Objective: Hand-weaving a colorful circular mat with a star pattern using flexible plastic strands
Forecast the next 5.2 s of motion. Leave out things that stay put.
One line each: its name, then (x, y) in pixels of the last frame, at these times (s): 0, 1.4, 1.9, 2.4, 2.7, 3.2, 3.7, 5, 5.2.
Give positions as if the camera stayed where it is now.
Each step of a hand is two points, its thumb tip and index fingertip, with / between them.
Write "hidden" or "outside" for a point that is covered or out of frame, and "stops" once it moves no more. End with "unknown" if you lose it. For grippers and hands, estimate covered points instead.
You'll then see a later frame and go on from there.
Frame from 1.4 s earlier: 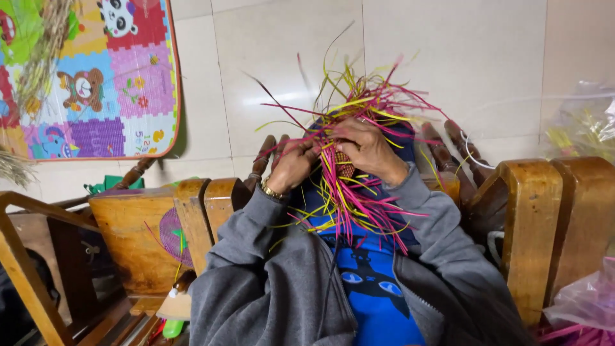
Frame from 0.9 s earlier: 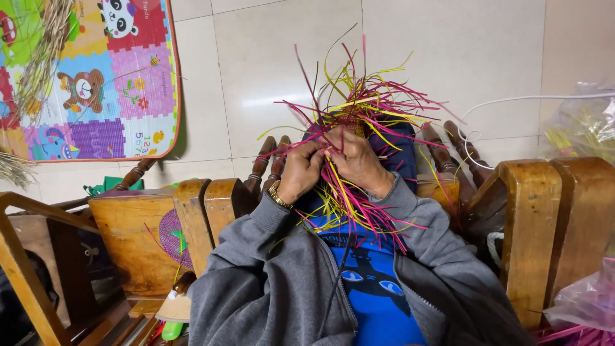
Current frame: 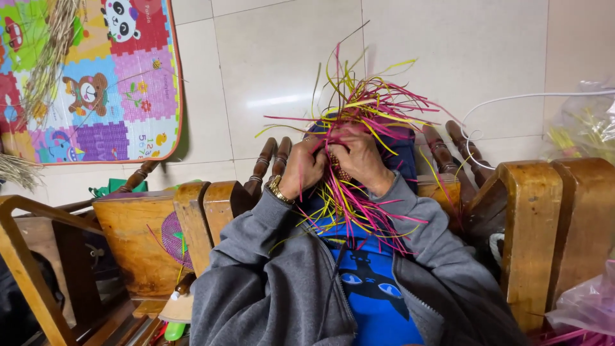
pink and yellow woven mat with loose strands: (346, 154) (348, 148) (349, 144) (350, 141) (350, 143) (346, 145) (352, 147) (347, 148) (347, 143)
left hand: (328, 148)/(330, 148) (330, 143)/(335, 141) (336, 141)/(340, 139) (336, 141)/(340, 144) (337, 141)/(340, 145) (340, 139)/(337, 138) (341, 149)/(345, 138) (346, 138)/(325, 151) (333, 140)/(330, 150)
right hand: (330, 141)/(330, 140) (339, 140)/(332, 143) (339, 139)/(342, 140) (345, 155)/(339, 156) (339, 139)/(338, 141) (341, 135)/(340, 139) (345, 140)/(335, 142) (283, 200)/(291, 204) (308, 192)/(319, 191)

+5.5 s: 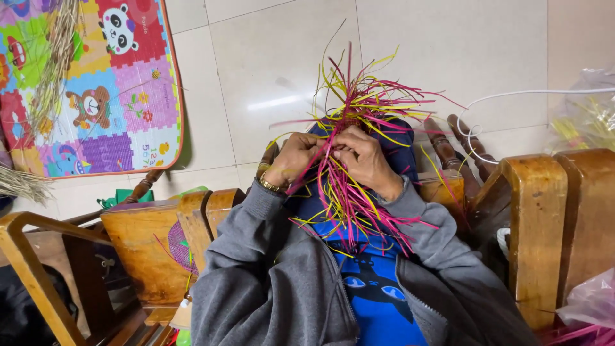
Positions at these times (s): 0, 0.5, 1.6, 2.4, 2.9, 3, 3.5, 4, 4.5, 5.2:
left hand: (332, 149)/(335, 153) (334, 152)/(326, 156) (311, 172)/(315, 167) (324, 146)/(320, 144) (324, 148)/(322, 146) (321, 149)/(324, 146) (322, 151)/(324, 152) (324, 150)/(327, 152) (327, 149)/(330, 145) (334, 146)/(335, 145)
right hand: (336, 149)/(331, 144) (323, 151)/(319, 153) (334, 167)/(324, 162) (331, 177)/(322, 179) (340, 156)/(334, 144) (336, 154)/(330, 143) (330, 149)/(325, 142) (333, 163)/(327, 164) (330, 144)/(332, 139) (333, 141)/(335, 143)

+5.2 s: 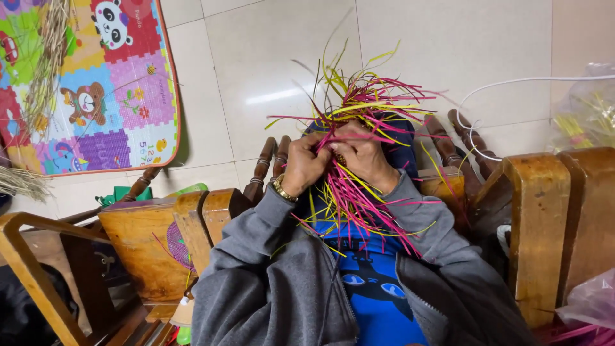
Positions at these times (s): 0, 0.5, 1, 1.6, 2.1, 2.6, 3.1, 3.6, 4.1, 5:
right hand: (331, 140)/(333, 141) (333, 141)/(339, 138) (338, 168)/(333, 169) (306, 164)/(315, 169) (294, 208)/(302, 208) (342, 148)/(344, 137) (327, 142)/(328, 140) (329, 156)/(327, 157) (333, 138)/(331, 135) (337, 136)/(335, 137)

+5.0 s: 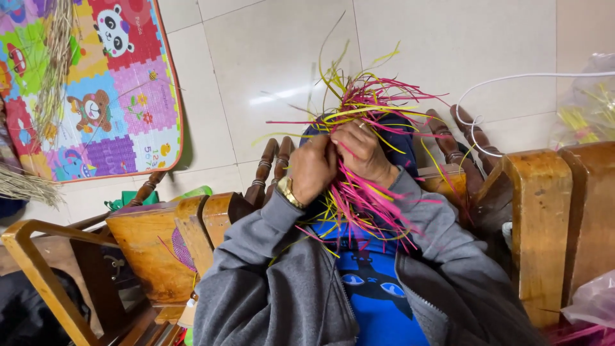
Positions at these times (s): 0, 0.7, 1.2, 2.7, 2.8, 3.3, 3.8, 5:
left hand: (332, 145)/(328, 149) (329, 146)/(331, 143) (330, 143)/(328, 136) (324, 145)/(327, 143) (323, 145)/(327, 145) (327, 143)/(332, 146) (319, 142)/(326, 143) (326, 143)/(334, 145)
right hand: (333, 137)/(331, 138) (344, 98)/(346, 91) (337, 137)/(329, 134) (323, 140)/(324, 134) (326, 135)/(324, 136) (331, 149)/(331, 139) (335, 132)/(335, 133) (347, 137)/(351, 138)

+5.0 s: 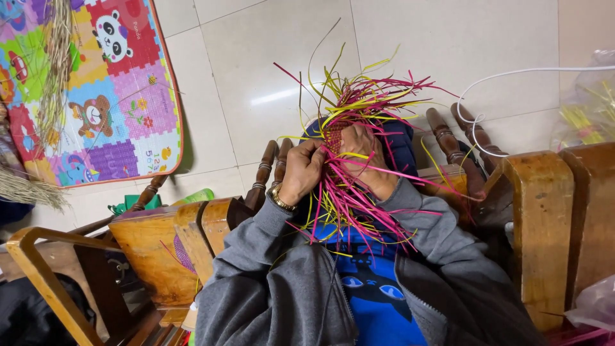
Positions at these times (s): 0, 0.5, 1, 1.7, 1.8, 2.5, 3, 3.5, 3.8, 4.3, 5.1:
left hand: (323, 147)/(331, 150) (322, 147)/(329, 149) (324, 147)/(331, 144) (324, 148)/(332, 145) (326, 150)/(331, 146) (329, 131)/(325, 143) (318, 143)/(323, 142) (316, 145)/(324, 142) (320, 148)/(330, 141) (329, 144)/(329, 144) (325, 138)/(331, 139)
right hand: (344, 140)/(348, 142) (368, 133)/(370, 133) (336, 148)/(330, 140) (331, 154)/(329, 159) (335, 168)/(329, 171) (306, 205)/(315, 182) (330, 145)/(323, 137) (331, 132)/(334, 135) (323, 140)/(326, 136) (328, 134)/(327, 132) (334, 147)/(330, 148)

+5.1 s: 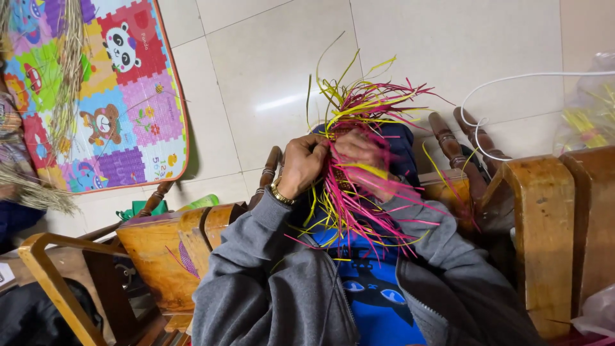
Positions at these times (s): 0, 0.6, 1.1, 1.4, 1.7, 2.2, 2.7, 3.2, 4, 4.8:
left hand: (325, 143)/(332, 144) (334, 143)/(334, 133) (333, 145)/(337, 132) (329, 145)/(327, 132) (331, 149)/(326, 152) (323, 144)/(327, 150) (321, 144)/(324, 147) (329, 150)/(325, 150) (328, 144)/(330, 140) (323, 142)/(330, 144)
right hand: (334, 152)/(330, 153) (336, 141)/(331, 137) (335, 140)/(336, 139) (328, 150)/(331, 150) (295, 207)/(295, 210) (324, 147)/(324, 145) (333, 137)/(335, 138) (327, 139)/(326, 140) (340, 152)/(333, 153) (340, 149)/(334, 140)

